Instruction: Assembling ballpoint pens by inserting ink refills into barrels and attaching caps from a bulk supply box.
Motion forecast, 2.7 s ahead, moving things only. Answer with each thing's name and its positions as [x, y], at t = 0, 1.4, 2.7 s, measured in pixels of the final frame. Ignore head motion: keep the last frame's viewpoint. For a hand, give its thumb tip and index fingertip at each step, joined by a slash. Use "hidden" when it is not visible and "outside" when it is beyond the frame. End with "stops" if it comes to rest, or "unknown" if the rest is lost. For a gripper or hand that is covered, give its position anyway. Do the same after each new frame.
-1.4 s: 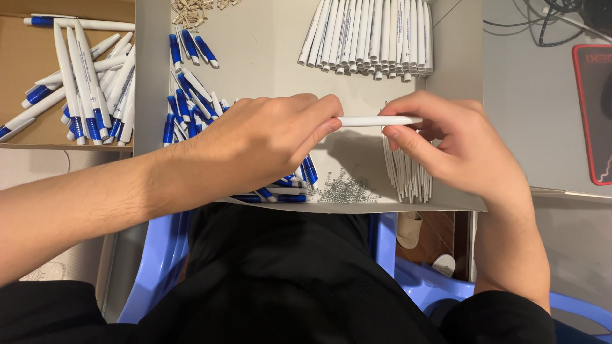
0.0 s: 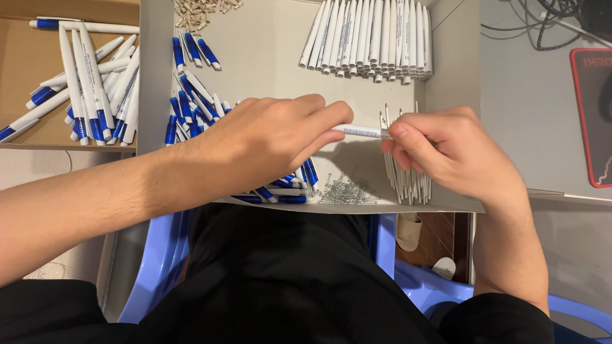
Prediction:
white ballpoint pen with blue grip: [352, 131] hidden [74, 75]
right hand: [394, 127]/[411, 168] [391, 135]/[396, 141] [403, 147]/[420, 145]

